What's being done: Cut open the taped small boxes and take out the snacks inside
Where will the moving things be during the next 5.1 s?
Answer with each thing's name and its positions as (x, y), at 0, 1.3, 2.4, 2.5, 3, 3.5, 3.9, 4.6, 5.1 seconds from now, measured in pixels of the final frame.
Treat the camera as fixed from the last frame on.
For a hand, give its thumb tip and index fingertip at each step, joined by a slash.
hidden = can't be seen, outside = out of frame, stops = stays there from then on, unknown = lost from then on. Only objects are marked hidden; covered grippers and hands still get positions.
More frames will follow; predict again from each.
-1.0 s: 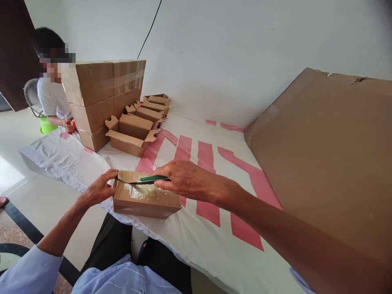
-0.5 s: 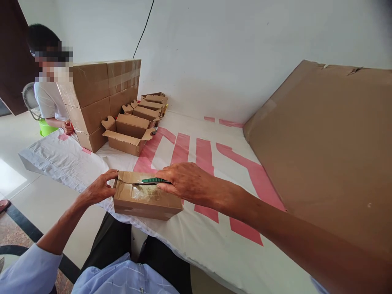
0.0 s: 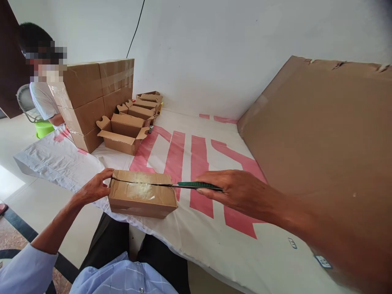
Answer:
small cardboard box: (142, 194) (143, 191) (136, 200) (136, 198) (134, 196) (132, 200) (133, 200) (137, 200) (139, 202)
white Super Meal snack pouches: hidden (130, 202) (130, 202) (130, 202) (130, 202) (122, 199) (126, 199) (137, 184) (148, 164)
left hand: (118, 190)/(126, 176) (123, 189)/(125, 173) (115, 209)/(118, 176) (116, 208)/(119, 177) (117, 210)/(119, 177) (118, 211)/(120, 176) (121, 212)/(122, 176) (124, 205)/(121, 166) (122, 173)/(124, 153)

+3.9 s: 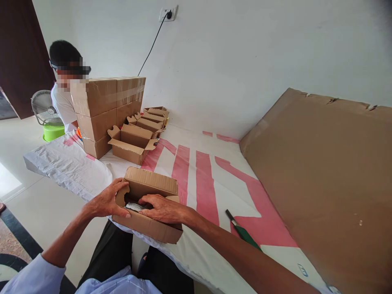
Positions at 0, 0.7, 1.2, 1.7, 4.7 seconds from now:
small cardboard box: (147, 207) (152, 208) (160, 208) stops
white Super Meal snack pouches: (135, 207) (150, 192) (163, 173) (152, 152) (157, 156)
left hand: (132, 219)/(132, 184) (136, 212)/(132, 173) (139, 179)/(138, 160) (141, 155)/(138, 152) (147, 155)/(147, 150)
right hand: (138, 211)/(137, 207) (157, 182)/(169, 196) (180, 156)/(175, 167) (180, 159)/(167, 158) (167, 162)/(163, 163)

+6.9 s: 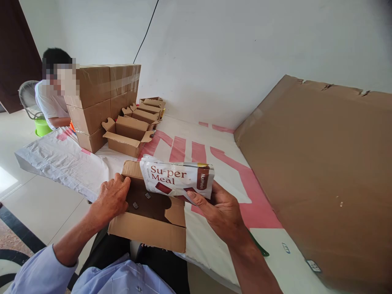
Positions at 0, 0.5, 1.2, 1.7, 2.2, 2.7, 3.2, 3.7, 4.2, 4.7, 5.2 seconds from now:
small cardboard box: (150, 210) (150, 201) (149, 204) (149, 201) (156, 200) (153, 207) (123, 191) (122, 184) (125, 185) (113, 195) (110, 186)
white Super Meal snack pouches: (176, 179) (169, 176) (152, 188) (139, 186) (150, 188) (155, 188) (195, 167) (182, 191) (177, 195) (132, 153) (121, 148)
left hand: (120, 201)/(125, 189) (134, 194)/(127, 185) (128, 194)/(131, 186) (126, 188)/(128, 179) (132, 196)/(130, 182) (122, 185)/(128, 178) (100, 175)/(108, 168) (104, 194)/(106, 185) (107, 192)/(102, 195) (92, 203)/(89, 202) (89, 182)/(94, 167)
right hand: (187, 189)/(186, 182) (180, 185)/(179, 180) (165, 191)/(157, 190) (144, 186)/(141, 180) (155, 187)/(154, 191) (158, 183)/(158, 185) (208, 165)/(209, 164) (192, 189)/(192, 191) (187, 190)/(185, 194) (139, 156)/(137, 154) (127, 151)/(129, 154)

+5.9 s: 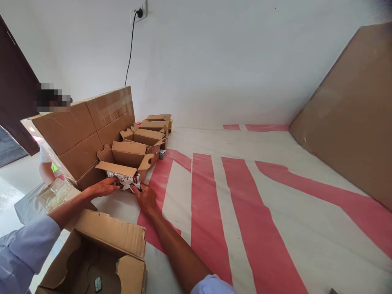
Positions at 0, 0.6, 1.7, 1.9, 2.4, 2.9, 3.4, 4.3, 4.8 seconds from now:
small cardboard box: (101, 255) (101, 255) (118, 188) (118, 185) (119, 180) (123, 172) (125, 167) (111, 180) (111, 180)
white Super Meal snack pouches: (124, 181) (130, 173) hidden hidden hidden hidden hidden hidden hidden
small cardboard box with shiny tape: (60, 198) (60, 198) (60, 198) (60, 198) (60, 198) (60, 198) (60, 198) (59, 210) (128, 285)
left hand: (119, 187)/(121, 187) (127, 180)/(125, 179) (102, 191)/(105, 195) (100, 192)/(108, 188) (122, 196)/(110, 193) (127, 184)/(116, 182) (130, 178)/(119, 176) (50, 195)/(49, 194) (93, 252)/(99, 240)
right hand: (132, 186)/(135, 191) (136, 178)/(138, 183) (140, 180)/(138, 184) (141, 179)/(138, 184) (144, 176)/(141, 183) (145, 176)/(143, 172) (144, 176)/(143, 171) (159, 221)/(160, 212) outside/(179, 261)

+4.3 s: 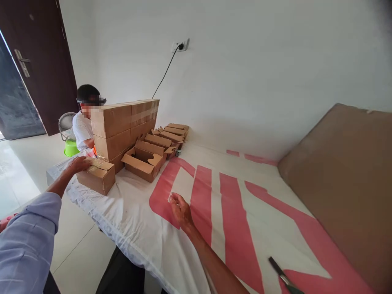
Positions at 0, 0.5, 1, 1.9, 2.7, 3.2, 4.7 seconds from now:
green utility knife: (287, 280) (287, 280) (277, 271) (210, 231) (201, 230) (193, 228) (204, 228)
small cardboard box with shiny tape: (96, 175) (157, 222) (164, 217) (164, 230) (166, 230) (172, 233) (172, 235)
left hand: (93, 162)/(90, 161) (131, 199)/(131, 196) (134, 196)/(132, 194) (130, 207)/(135, 202) (133, 206)/(135, 207) (133, 204)/(136, 203) (138, 210)/(138, 199)
right hand: (172, 198)/(171, 195) (194, 229)/(187, 218) (291, 286)/(290, 281) (200, 235)/(202, 239) (194, 236)/(196, 232) (194, 237)/(194, 236) (202, 234)/(203, 231)

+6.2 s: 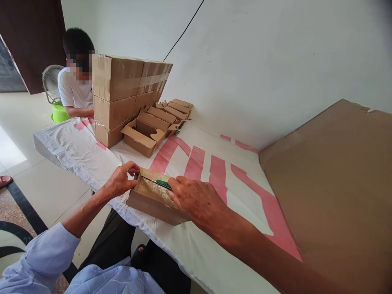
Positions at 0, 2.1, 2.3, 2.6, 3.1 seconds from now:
green utility knife: (164, 185) hidden (196, 183) (192, 186) (241, 184)
small cardboard box with shiny tape: (156, 198) (163, 194) (163, 190) (163, 191) (161, 184)
left hand: (134, 183)/(139, 172) (135, 188)/(140, 174) (137, 188)/(138, 180) (142, 188)/(148, 173) (133, 185)/(141, 166)

